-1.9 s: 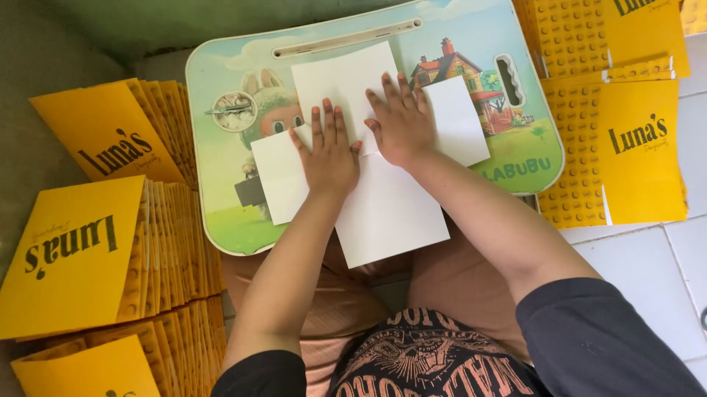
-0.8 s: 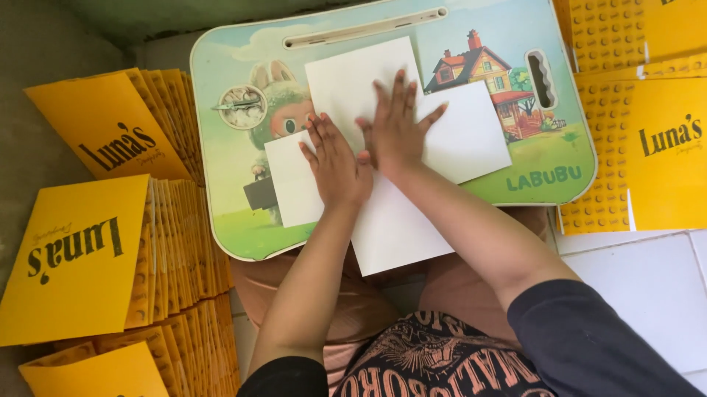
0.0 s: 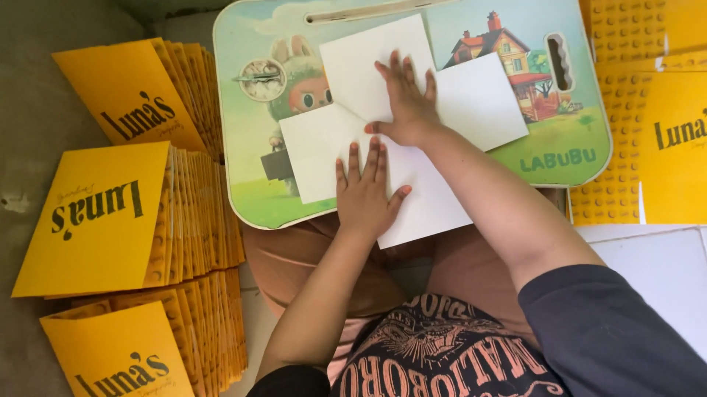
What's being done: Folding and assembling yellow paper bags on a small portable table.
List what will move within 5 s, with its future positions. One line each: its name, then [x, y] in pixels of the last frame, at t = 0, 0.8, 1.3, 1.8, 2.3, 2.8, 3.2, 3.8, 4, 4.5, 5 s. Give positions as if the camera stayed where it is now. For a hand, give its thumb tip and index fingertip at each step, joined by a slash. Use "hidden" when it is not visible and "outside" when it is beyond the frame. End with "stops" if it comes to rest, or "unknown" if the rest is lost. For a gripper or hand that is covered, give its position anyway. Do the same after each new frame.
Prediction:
left hand: [408, 186]/[378, 147] [407, 186]/[380, 145] [408, 196]/[373, 158] [390, 166]/[383, 147] [410, 133]/[368, 79] [413, 126]/[357, 83] [408, 128]/[363, 94] [408, 127]/[355, 87] [408, 127]/[354, 86] [406, 125]/[352, 82] [398, 131]/[418, 77]
right hand: [372, 130]/[381, 64] [367, 120]/[395, 53] [387, 131]/[410, 70] [386, 135]/[412, 75] [418, 111]/[435, 59] [412, 120]/[454, 61] [439, 86]/[479, 62] [438, 75]/[493, 58] [425, 121]/[477, 68] [435, 146]/[480, 95] [446, 155]/[504, 100]

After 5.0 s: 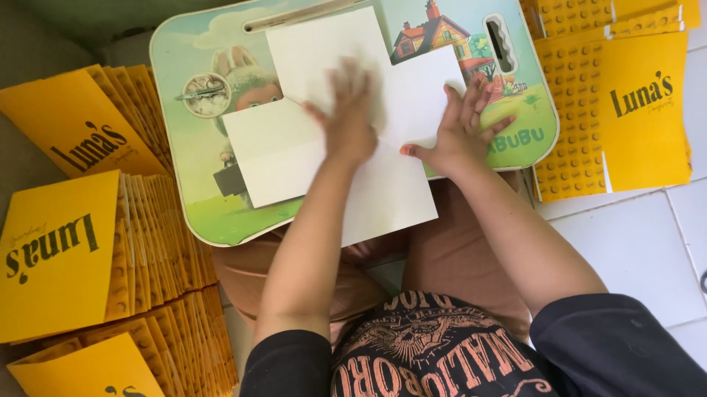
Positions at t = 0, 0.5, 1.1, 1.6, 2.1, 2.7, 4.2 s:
left hand: [354, 130]/[367, 74] [409, 126]/[390, 90] [418, 149]/[392, 87] [403, 146]/[390, 86] [375, 122]/[368, 91] [374, 123]/[361, 87] [409, 110]/[392, 84]
right hand: [405, 148]/[454, 87] [431, 117]/[476, 71] [442, 125]/[428, 106] [410, 143]/[400, 117] [415, 140]/[395, 125] [416, 157]/[407, 127] [419, 155]/[407, 137]

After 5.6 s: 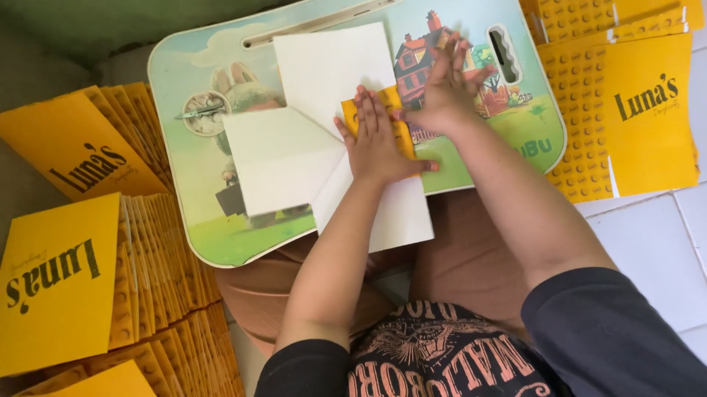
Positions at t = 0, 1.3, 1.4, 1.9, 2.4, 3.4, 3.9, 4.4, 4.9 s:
left hand: [436, 165]/[373, 96] [315, 110]/[315, 106] [300, 127]/[272, 114] [247, 175]/[219, 169] [339, 151]/[322, 122] [319, 190]/[305, 142] [326, 189]/[307, 136] [319, 192]/[307, 160] [344, 220]/[312, 195]
right hand: [400, 114]/[447, 43] [339, 144]/[343, 99] [325, 160]/[324, 110] [322, 160]/[309, 140] [338, 145]/[327, 132] [339, 133]/[342, 103] [329, 131]/[323, 105] [290, 119]/[326, 54] [289, 119]/[326, 55]

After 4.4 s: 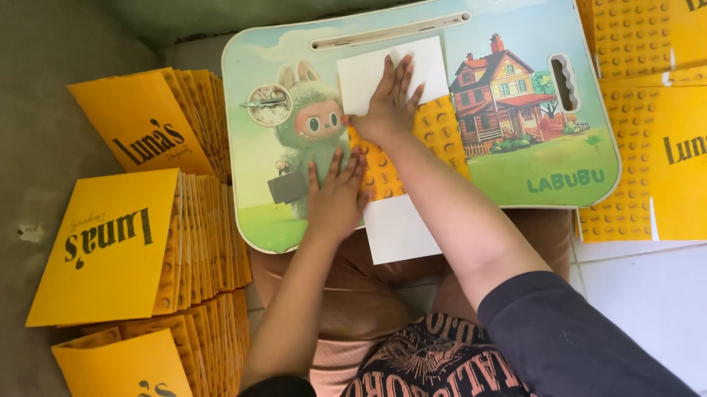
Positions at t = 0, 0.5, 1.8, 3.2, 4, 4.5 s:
left hand: [366, 192]/[360, 159] [387, 223]/[359, 194] [388, 160]/[357, 129] [412, 148]/[352, 124] [389, 143]/[362, 122] [354, 135]/[360, 116]
right hand: [347, 117]/[394, 59] [346, 116]/[394, 60] [358, 96]/[380, 74] [376, 82]/[373, 34] [395, 140]/[391, 137] [391, 156]/[392, 138]

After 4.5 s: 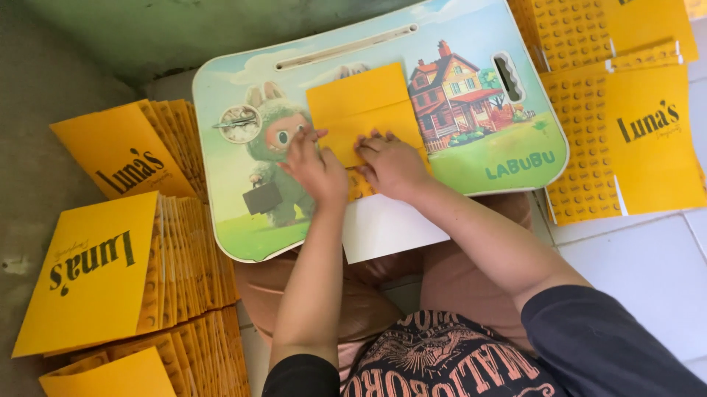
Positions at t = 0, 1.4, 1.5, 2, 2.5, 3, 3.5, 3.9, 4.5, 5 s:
yellow Luna's paper bag: [374, 157] [372, 157] [373, 156] [369, 156] [366, 139] [371, 138] [370, 130] stops
left hand: [323, 153]/[326, 134] [370, 141]/[342, 117] [377, 146]/[339, 116] [378, 147]/[340, 116] [377, 150]/[365, 118] [335, 114]/[346, 118] [391, 149]/[362, 118] [388, 163]/[346, 113] [357, 163]/[330, 126] [396, 151]/[357, 122]
right hand: [360, 168]/[360, 151] [390, 129]/[408, 110] [388, 127]/[405, 105] [386, 218]/[399, 165] [416, 212]/[411, 212] [394, 166]/[401, 152] [395, 155]/[394, 143] [369, 150]/[365, 118] [360, 153]/[369, 122] [399, 138]/[407, 110]

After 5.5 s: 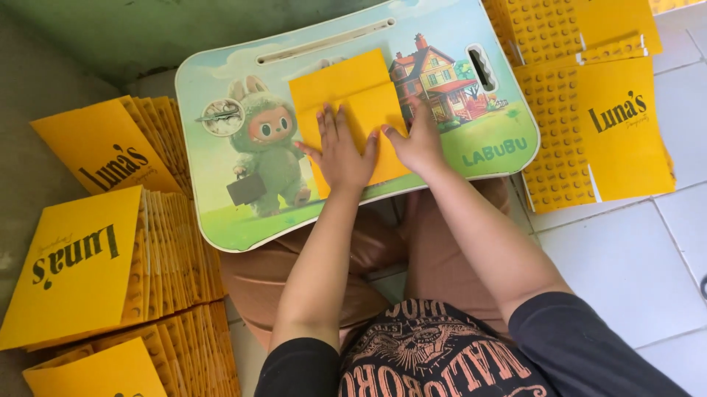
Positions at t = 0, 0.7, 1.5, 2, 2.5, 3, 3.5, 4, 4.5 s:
yellow Luna's paper bag: [351, 121] [378, 109] [350, 144] [357, 146] [354, 151] [356, 141] [360, 143] [196, 222] outside
left hand: [371, 133]/[340, 107] [324, 129]/[338, 117] [354, 155]/[319, 133] [357, 160]/[328, 139] [353, 157]/[320, 138] [323, 178]/[291, 167] [328, 186]/[303, 175] [163, 299]/[131, 281] outside
right hand: [384, 125]/[411, 98] [366, 150]/[366, 118] [371, 151]/[359, 144] [296, 124]/[291, 101] [353, 131]/[368, 88] [404, 149]/[420, 124] [405, 156]/[415, 136] [269, 221]/[262, 198] outside

